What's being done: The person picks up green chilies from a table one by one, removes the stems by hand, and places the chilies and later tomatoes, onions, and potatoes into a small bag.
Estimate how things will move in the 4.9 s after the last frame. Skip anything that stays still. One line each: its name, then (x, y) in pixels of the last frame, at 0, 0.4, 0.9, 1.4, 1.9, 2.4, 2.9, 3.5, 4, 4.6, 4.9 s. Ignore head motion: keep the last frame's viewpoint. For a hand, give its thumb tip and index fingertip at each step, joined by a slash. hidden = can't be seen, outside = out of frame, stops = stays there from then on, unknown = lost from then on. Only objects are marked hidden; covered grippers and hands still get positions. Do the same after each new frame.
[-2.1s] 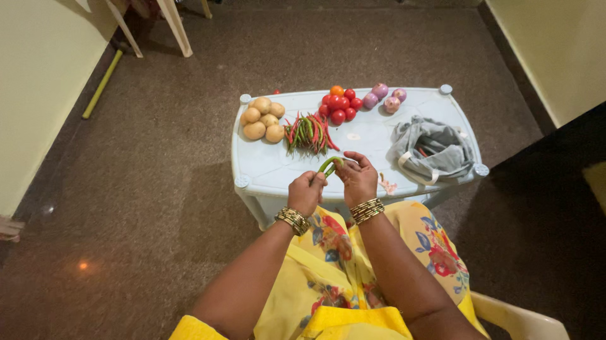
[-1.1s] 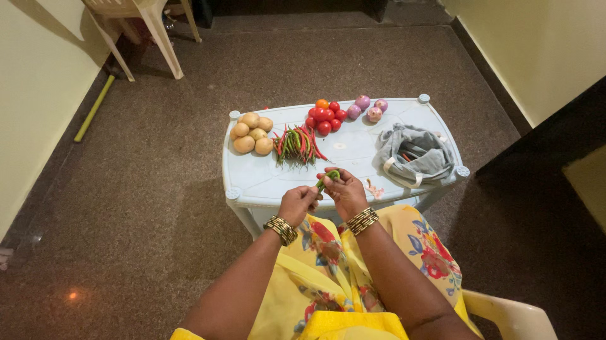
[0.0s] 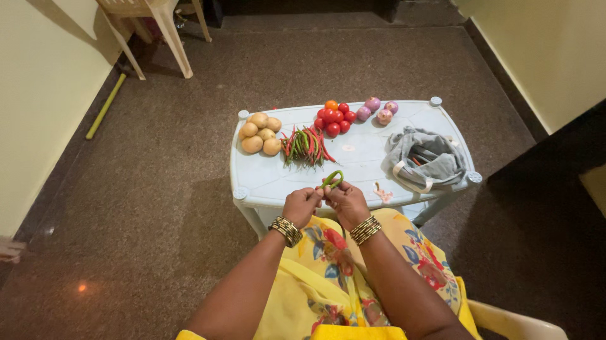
right hand: (329, 189)/(326, 182) (326, 188)/(321, 182) (329, 188)/(326, 181) (337, 183)/(336, 176) (342, 183)/(342, 177) (337, 183)/(339, 177) (328, 192)/(327, 178) (332, 186)/(333, 180) (328, 189)/(329, 183) (343, 179)/(341, 176) (334, 183)/(332, 182)

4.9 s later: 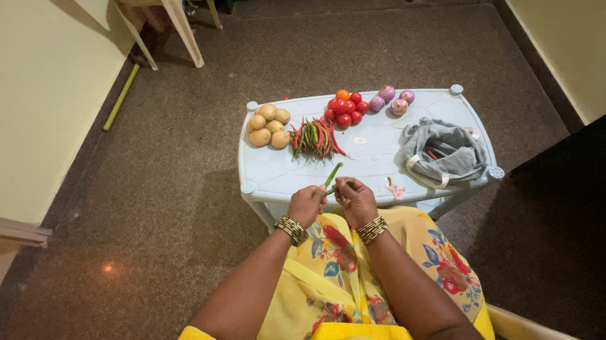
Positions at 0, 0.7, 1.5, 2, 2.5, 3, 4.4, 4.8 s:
pair of green chilies: (332, 179) (342, 181) (344, 180) (325, 153) (311, 129) hidden hidden hidden
left hand: (324, 187)/(323, 203) (328, 194)/(325, 207) (334, 203)/(327, 209) (334, 207)/(325, 211) (328, 202)/(320, 205) (332, 205)/(324, 206) (325, 200)/(318, 204) (325, 201)/(318, 204)
right hand: (342, 182)/(340, 181) (335, 182)/(334, 185) (343, 179)/(339, 178) (320, 150)/(323, 151) (311, 121)/(317, 118) (413, 149)/(419, 145) (440, 156)/(442, 155) (431, 163)/(428, 159)

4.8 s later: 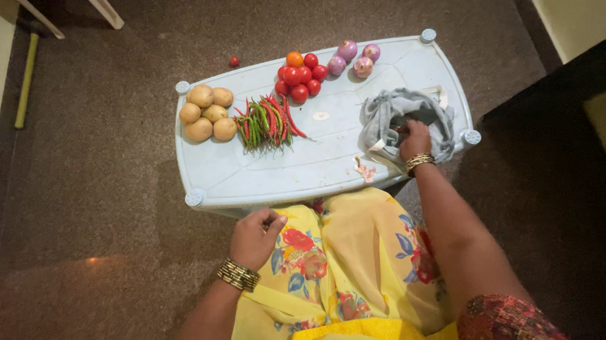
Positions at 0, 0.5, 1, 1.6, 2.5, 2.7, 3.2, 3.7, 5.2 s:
grey cloth bag: (407, 125) (411, 125) (410, 125) (413, 121) (413, 106) stops
pair of red chilies: hidden hidden hidden hidden (396, 142) (367, 155) (341, 133) (283, 198) (322, 136)
left hand: (284, 218)/(276, 221) (285, 217)/(278, 220) (285, 217)/(278, 220) (278, 215)/(271, 219) (276, 212)/(268, 216) (263, 208)/(256, 213) (265, 205)/(258, 210) (275, 211)/(268, 190) (313, 143)/(315, 153)
right hand: (407, 133)/(404, 129) (415, 117)/(420, 110) (415, 122)/(422, 106) (441, 94)/(443, 90) (384, 139)/(377, 143) (368, 146)/(361, 158) (344, 139)/(337, 151) (290, 201)/(296, 202) (338, 130)/(346, 111)

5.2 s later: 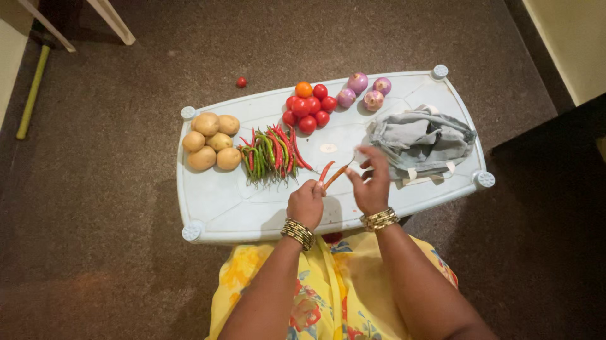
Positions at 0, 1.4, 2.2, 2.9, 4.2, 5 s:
grey cloth bag: (420, 144) (420, 144) (421, 141) (357, 179) (353, 179) (369, 165)
pair of red chilies: (330, 175) (269, 148) hidden hidden hidden hidden
left hand: (321, 182)/(322, 192) (270, 157)/(273, 162) (270, 156)/(259, 145) (330, 188)/(335, 176) (342, 211)/(316, 163) (360, 204)/(348, 178)
right hand: (348, 173)/(358, 154) (362, 163)/(359, 163) (393, 163)/(414, 146) (340, 216)/(329, 203) (370, 189)/(362, 173) (275, 128)/(318, 123)

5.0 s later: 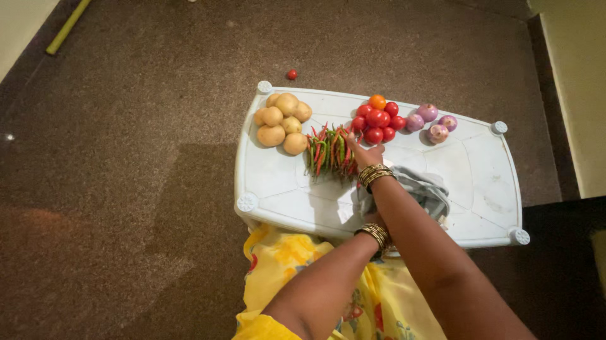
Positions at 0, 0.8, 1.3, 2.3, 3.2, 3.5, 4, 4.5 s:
grey cloth bag: (412, 196) (409, 193) (409, 192) (391, 204) (413, 196) (413, 200) (415, 196) (414, 189)
bunch of red and green chilies: (331, 151) (329, 143) (334, 138) (426, 153) (398, 195) (419, 191) (429, 171) (429, 171)
small handful of red and green chilies: hidden hidden hidden (334, 155) (334, 155) (334, 155) (334, 155) (332, 138)
left hand: (397, 231)/(389, 203) (404, 233)/(397, 209) (399, 229)/(393, 209) (377, 205)/(366, 174) (385, 211)/(377, 158) (389, 221)/(376, 167) (404, 220)/(393, 178) (400, 209)/(391, 182)
right hand: (348, 136)/(382, 144) (308, 158)/(347, 125) (318, 147)/(346, 134) (410, 172)/(408, 150) (383, 210)/(395, 188) (406, 206)/(422, 185) (407, 178)/(407, 169) (321, 155)/(323, 141)

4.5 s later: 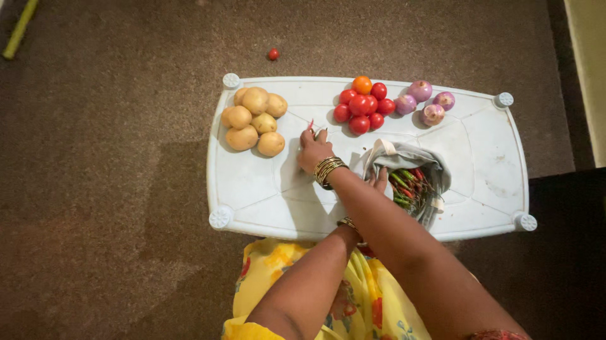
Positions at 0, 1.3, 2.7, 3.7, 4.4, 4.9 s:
grey cloth bag: (407, 182) (386, 182) (383, 178) (370, 179) (371, 180) (364, 179)
purple onion: (420, 91) (420, 91) (420, 91) (419, 183) hidden hidden
purple onion: (405, 104) (405, 104) (405, 104) (391, 169) hidden hidden
red tomato: (342, 113) (342, 113) (342, 113) (342, 113) (342, 113) (349, 129)
left hand: (394, 203)/(382, 174) (357, 190)/(361, 140) (354, 188)/(357, 140) (353, 187)/(355, 136) (358, 191)/(352, 150) (352, 188)/(357, 143)
right hand: (301, 153)/(302, 137) (415, 131)/(418, 118) (399, 149)/(399, 131) (433, 201)/(407, 176) (354, 118)/(337, 98) (332, 117)/(321, 108)

